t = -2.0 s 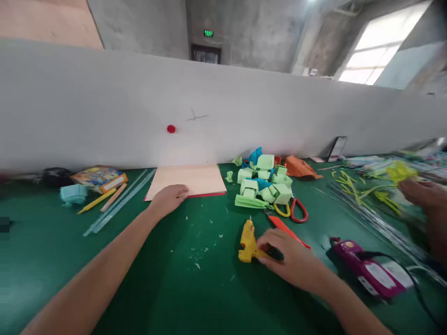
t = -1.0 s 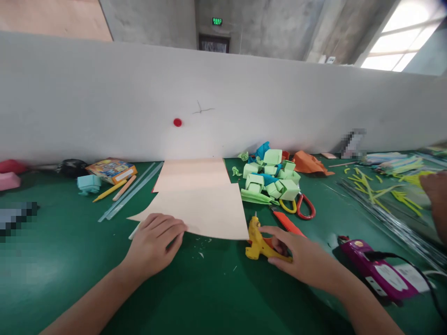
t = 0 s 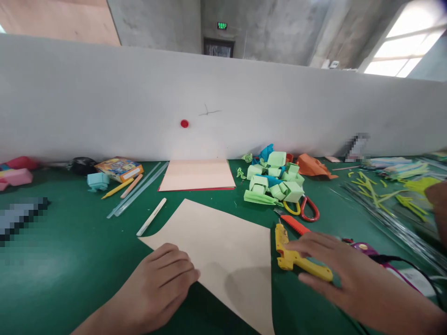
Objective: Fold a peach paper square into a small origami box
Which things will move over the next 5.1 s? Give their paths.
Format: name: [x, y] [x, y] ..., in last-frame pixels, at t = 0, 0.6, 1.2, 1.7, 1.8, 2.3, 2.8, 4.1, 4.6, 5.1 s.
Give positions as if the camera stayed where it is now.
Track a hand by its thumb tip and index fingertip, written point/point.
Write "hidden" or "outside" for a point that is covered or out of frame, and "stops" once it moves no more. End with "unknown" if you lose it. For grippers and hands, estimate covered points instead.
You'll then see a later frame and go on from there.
peach paper sheet: [218, 253] [204, 233] [209, 237] [213, 241] [213, 242] [213, 237] [214, 235] [216, 232] stops
left hand: [188, 275]/[203, 275] [154, 248]/[173, 241] [165, 241]/[159, 248] [178, 250]/[176, 255] [178, 249]/[178, 253] [176, 254]/[184, 248] [184, 268]/[205, 259] [196, 292]/[211, 251] stops
right hand: [297, 275]/[282, 249] [244, 268]/[222, 264] [251, 288]/[231, 267] [248, 325]/[209, 273] outside/[204, 291] outside/[207, 265] [232, 323]/[215, 248] [227, 302]/[209, 253] [226, 298]/[210, 254] [226, 295]/[212, 251]

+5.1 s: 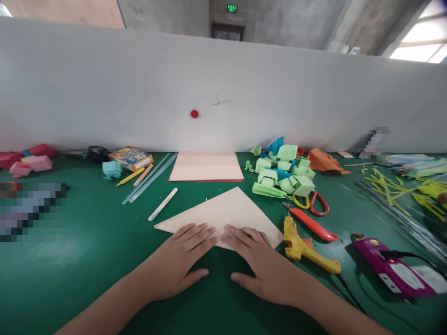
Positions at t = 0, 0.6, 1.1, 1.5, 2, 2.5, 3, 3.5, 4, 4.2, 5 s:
peach paper sheet: [226, 219] [226, 218] [220, 225] stops
left hand: [207, 270]/[223, 238] [206, 271]/[221, 245] [204, 261]/[216, 258] [200, 255]/[217, 246] [208, 269]/[221, 239] unknown
right hand: [235, 277]/[221, 237] [237, 280]/[218, 240] [241, 295]/[215, 254] [239, 291]/[221, 246] [236, 279]/[223, 238] [236, 272]/[225, 241] [236, 266]/[225, 240] stops

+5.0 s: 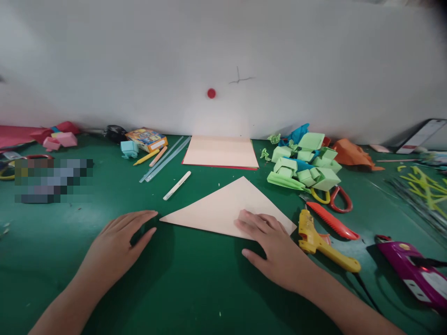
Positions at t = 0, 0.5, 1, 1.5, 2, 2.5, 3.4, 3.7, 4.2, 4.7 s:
peach paper sheet: [233, 209] [234, 209] [232, 210] [228, 211] [223, 230] [223, 222] [227, 213] [227, 211] stops
left hand: [154, 229]/[156, 215] [160, 224]/[163, 220] [158, 227]/[162, 225] [158, 228]/[160, 226] [155, 231]/[161, 231] [160, 252]/[166, 245] [167, 238]/[183, 226] [169, 242]/[184, 231] [178, 263]/[199, 234] [178, 257]/[195, 233]
right hand: [247, 248]/[235, 223] [251, 240]/[235, 224] [252, 241]/[235, 225] [253, 231]/[248, 206] [254, 251]/[238, 247] [243, 247]/[238, 255] [250, 225]/[233, 222] [243, 225]/[232, 218] [225, 241]/[223, 214] [207, 252]/[204, 223]

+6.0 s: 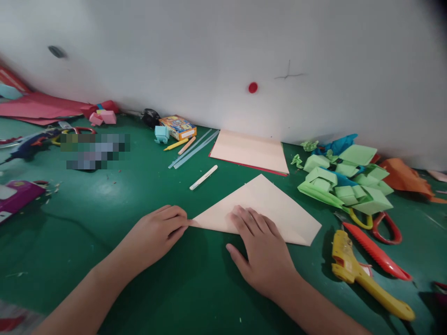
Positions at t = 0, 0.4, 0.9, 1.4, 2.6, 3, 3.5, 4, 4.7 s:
left hand: [186, 223]/[191, 228] [186, 225]/[192, 229] [181, 224]/[191, 217] [160, 226]/[192, 225] [153, 225]/[181, 220] [188, 247]/[213, 227] [199, 261]/[212, 225] [181, 234]/[185, 215] [183, 236]/[187, 229]

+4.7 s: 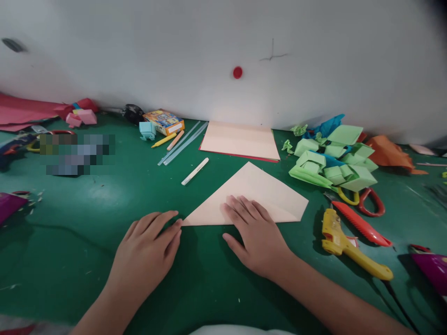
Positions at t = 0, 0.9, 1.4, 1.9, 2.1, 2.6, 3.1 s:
left hand: [177, 232]/[181, 225] [184, 233]/[191, 233] [185, 230]/[191, 229] [179, 233]/[191, 233] [173, 230]/[196, 218] [170, 235]/[197, 223] [170, 236]/[197, 222]

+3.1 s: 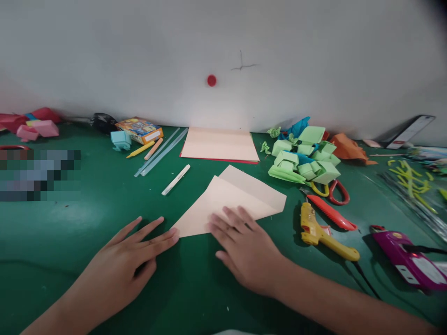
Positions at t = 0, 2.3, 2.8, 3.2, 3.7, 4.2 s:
peach paper sheet: [229, 202] hidden [247, 198] [244, 213] [241, 217] [238, 232]
yellow hot glue gun: [319, 234] [325, 243] [357, 262] stops
red utility knife: [330, 212] [330, 212] [325, 207] [314, 201] [294, 191] [252, 208]
right hand: [217, 254]/[207, 225] [344, 241]/[355, 213] [344, 227]/[338, 210] unknown

